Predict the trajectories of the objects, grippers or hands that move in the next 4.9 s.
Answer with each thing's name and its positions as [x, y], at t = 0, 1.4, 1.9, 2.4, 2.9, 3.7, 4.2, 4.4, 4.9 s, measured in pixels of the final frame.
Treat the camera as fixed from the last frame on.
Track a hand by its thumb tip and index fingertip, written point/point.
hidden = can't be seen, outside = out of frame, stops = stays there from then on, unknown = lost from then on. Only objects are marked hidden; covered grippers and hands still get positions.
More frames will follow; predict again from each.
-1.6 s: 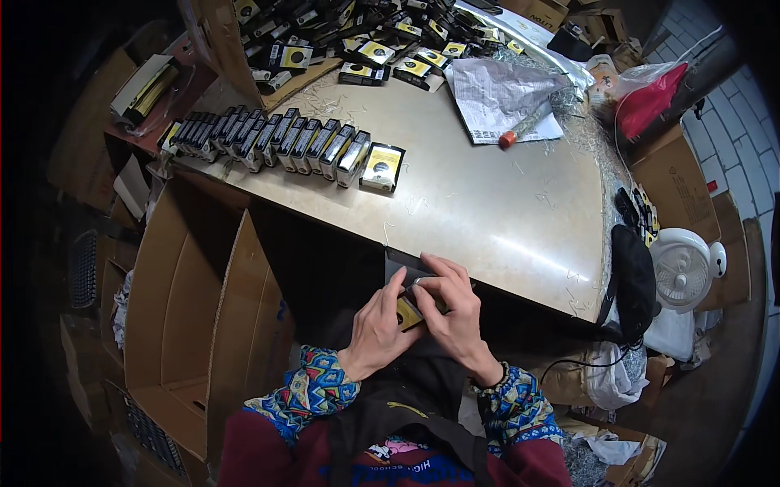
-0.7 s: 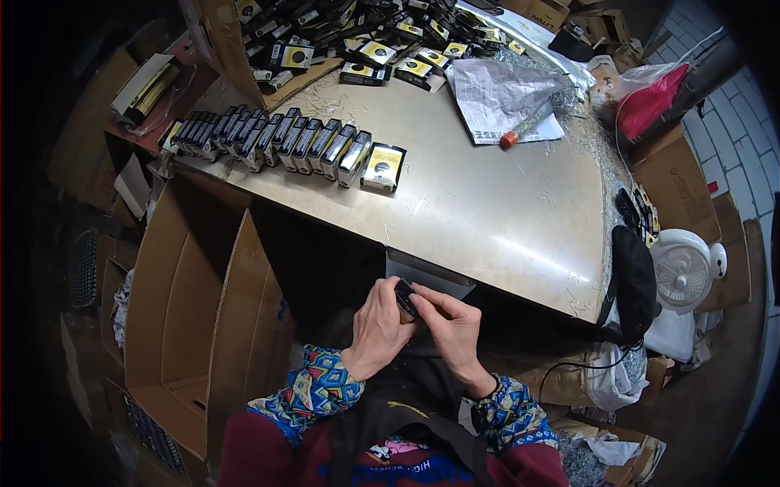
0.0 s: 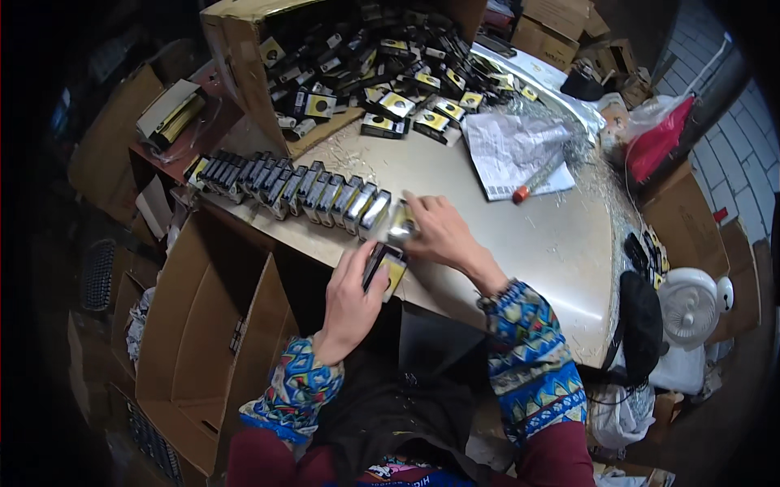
row of small black and yellow boxes: [314, 194] [309, 194] [321, 198] [313, 187] [278, 207] [233, 375] [246, 381] [236, 376] [264, 381]
left hand: [382, 266]/[373, 242] [261, 171]/[224, 178] [274, 175]/[242, 160] [265, 149]/[242, 161] [215, 210]/[210, 211] [225, 371]/[222, 382] [243, 372]/[234, 382] [231, 371]/[233, 388] [315, 392]/[307, 405]
right hand: [407, 243]/[409, 192] [283, 156]/[293, 147] [420, 221]/[430, 238] [385, 209]/[402, 207] [358, 218]/[392, 179] [275, 372]/[290, 375] [307, 399]/[316, 400] [299, 394]/[309, 389] [235, 330]/[238, 327]

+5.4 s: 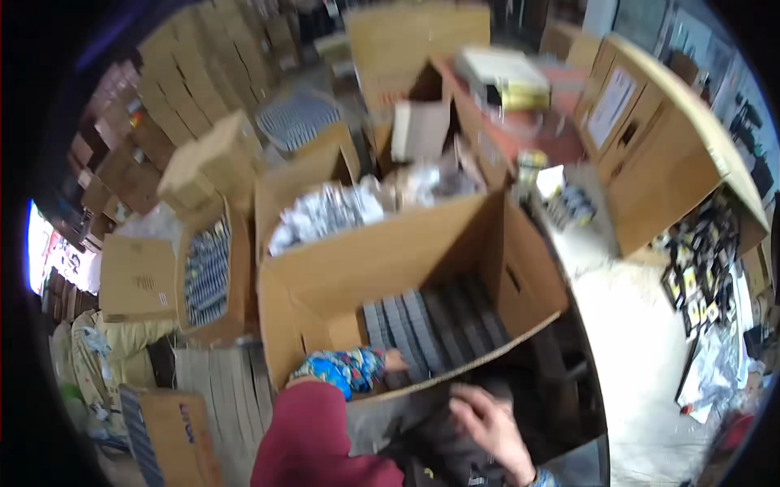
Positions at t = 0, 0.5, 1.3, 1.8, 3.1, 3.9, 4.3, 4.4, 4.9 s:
crumpled printed paper: [711, 377] [711, 377] [711, 377] [711, 377] [711, 377] [693, 375] [702, 387] [725, 385] [719, 371]
hand rake with orange-tipped handle: [696, 390] [696, 390] [696, 390] [696, 390] [692, 394] [692, 433] [673, 486] outside hidden
tangled clump of metal clips: hidden hidden hidden hidden [730, 384] [730, 384] [707, 408] [698, 419] [664, 431]
left hand: [393, 373]/[384, 368] [474, 327]/[472, 307] outside/[472, 472] [484, 454]/[479, 452] [644, 372]/[658, 350] [644, 402]/[650, 383] [659, 380]/[653, 371] [682, 360]/[676, 355] [685, 374]/[702, 368]
right hand: [443, 409]/[442, 394] [477, 480]/[481, 470] [539, 460]/[540, 458] outside [666, 413]/[674, 401] [682, 442]/[688, 439] outside unknown

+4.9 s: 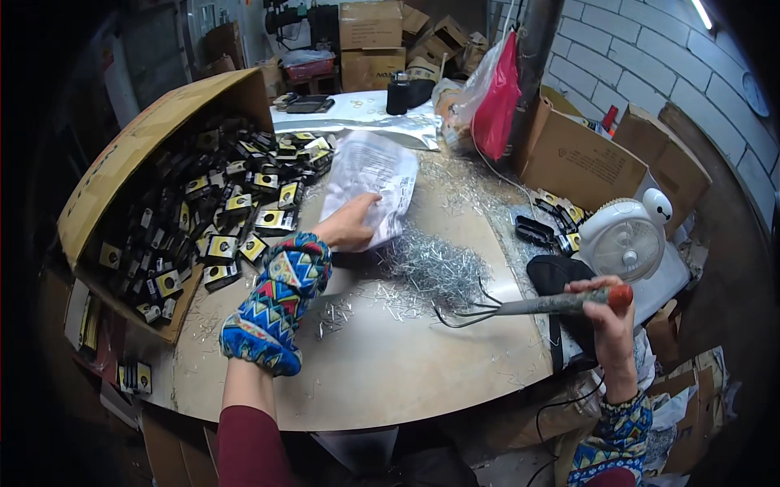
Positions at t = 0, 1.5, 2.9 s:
crumpled printed paper: [370, 189] [332, 230] [263, 173]
hand rake with orange-tipped handle: [542, 304] [467, 336] [462, 205]
tangled clump of metal clips: [433, 268] [396, 285] [339, 188]
left hand: [366, 233]/[373, 202] [347, 275]/[343, 247] [258, 203]/[247, 182]
right hand: [588, 303]/[594, 281] [525, 230]/[525, 247] [568, 126]/[549, 144]

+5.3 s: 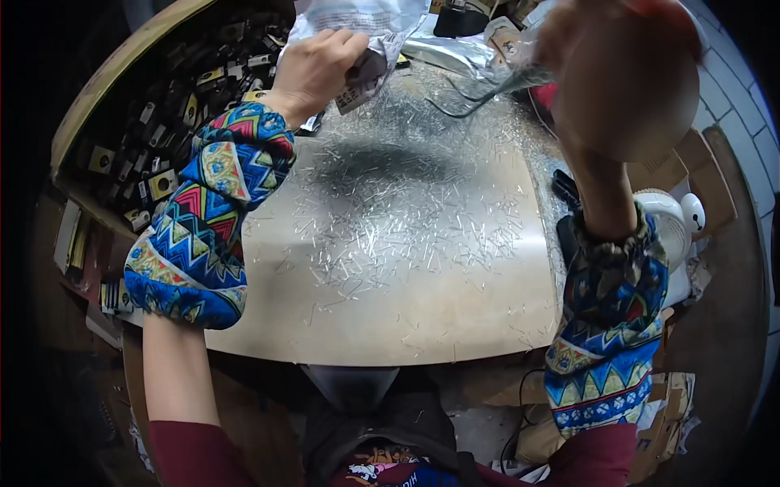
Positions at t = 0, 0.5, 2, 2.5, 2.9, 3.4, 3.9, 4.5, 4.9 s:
crumpled printed paper: [362, 43] [385, 87] [379, 101] stops
hand rake with orange-tipped handle: [530, 78] [490, 77] [455, 110] [445, 133] stops
tangled clump of metal clips: [396, 116] [452, 90] stops
small black and yellow box: hidden hidden hidden [190, 237] [226, 251] [228, 241] [287, 306] [321, 409] [366, 424]
left hand: [348, 52]/[353, 46] [386, 101]/[364, 82] [142, 209]/[115, 215] [135, 212]/[130, 219] [224, 265]/[206, 242] [235, 266]/[226, 207] [297, 326]/[274, 289] [310, 395]/[315, 383] [361, 408]/[364, 398]
right hand: outside [579, 52]/[559, 61] [479, 123]/[488, 118] [453, 147]/[444, 148] [410, 281]/[403, 261] [386, 272]/[382, 250] [385, 297]/[386, 258] [393, 283]/[395, 252] [342, 356]/[346, 324]

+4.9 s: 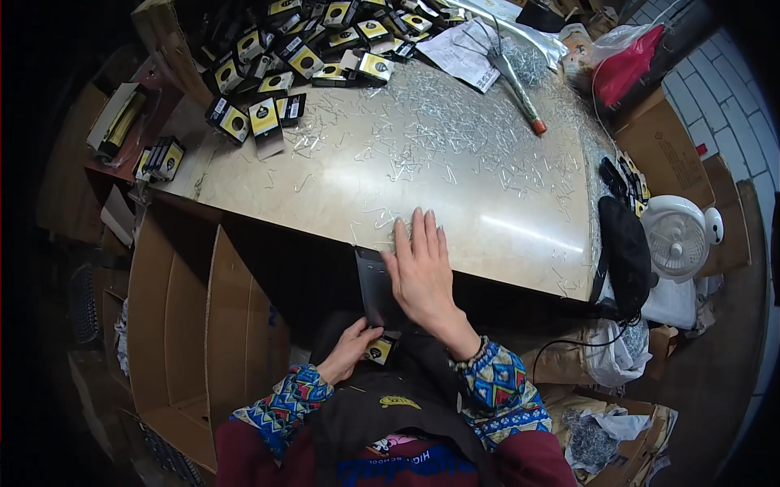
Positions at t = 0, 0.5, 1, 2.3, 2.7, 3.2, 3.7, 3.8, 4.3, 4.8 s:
small black and yellow box: [380, 349] [382, 344] [354, 338] [370, 307] [372, 305] [289, 214] [175, 156] stops
small black and yellow box: [229, 119] [229, 119] [229, 119] [229, 119] [229, 119] [229, 119] [221, 115] [231, 125] [324, 208] [364, 340]
left hand: [379, 331]/[382, 323] [395, 352]/[374, 318] [374, 350]/[342, 311] [391, 319]/[358, 277] [386, 317]/[364, 282] [308, 225]/[274, 199] [230, 126]/[225, 136] [242, 143]/[232, 141] [329, 231]/[313, 187] [364, 324]/[367, 314]
right hand: [389, 254]/[402, 223] [405, 316]/[392, 301] [376, 349]/[372, 332] [389, 313]/[385, 296] [388, 307]/[388, 292] [405, 288]/[401, 269] [385, 179]/[384, 154] [403, 164]/[407, 143] [457, 187]/[455, 170] [388, 229]/[391, 201]

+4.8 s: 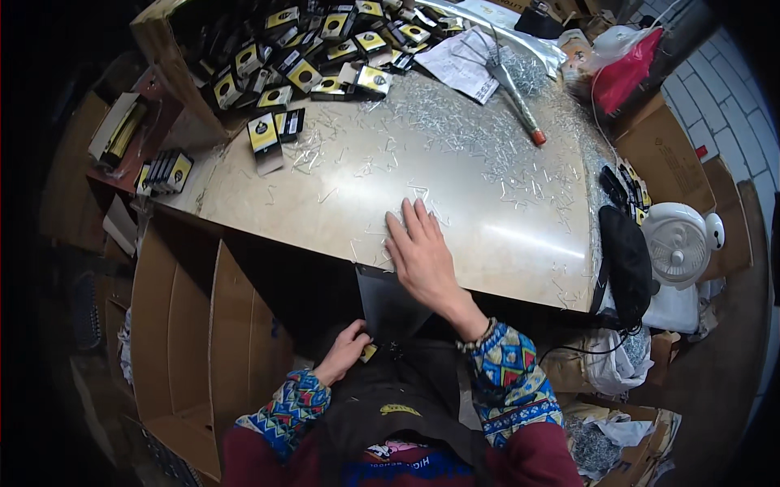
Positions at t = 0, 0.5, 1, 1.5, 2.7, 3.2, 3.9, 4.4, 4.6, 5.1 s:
small black and yellow box: [367, 352] [382, 359] [361, 360] [380, 336] [375, 321] [380, 319] [237, 191] [190, 175] stops
small black and yellow box: [263, 135] [263, 135] [263, 135] [263, 135] [263, 135] [263, 135] [263, 135] [282, 154] [298, 187] [350, 345]
left hand: [367, 336]/[370, 326] [389, 356]/[387, 336] [376, 360]/[362, 342] [393, 348]/[370, 309] [399, 333]/[367, 290] [395, 329]/[374, 295] [248, 211]/[225, 180] [271, 173]/[278, 135] [307, 200]/[297, 176] [351, 330]/[355, 323]
right hand: [390, 245]/[392, 217] [430, 311]/[406, 295] [395, 354]/[385, 335] [386, 325]/[396, 289] [401, 322]/[399, 307] [395, 316]/[394, 303] [395, 287]/[390, 267] [424, 163]/[429, 144] [456, 190]/[457, 169] [413, 220]/[419, 190]

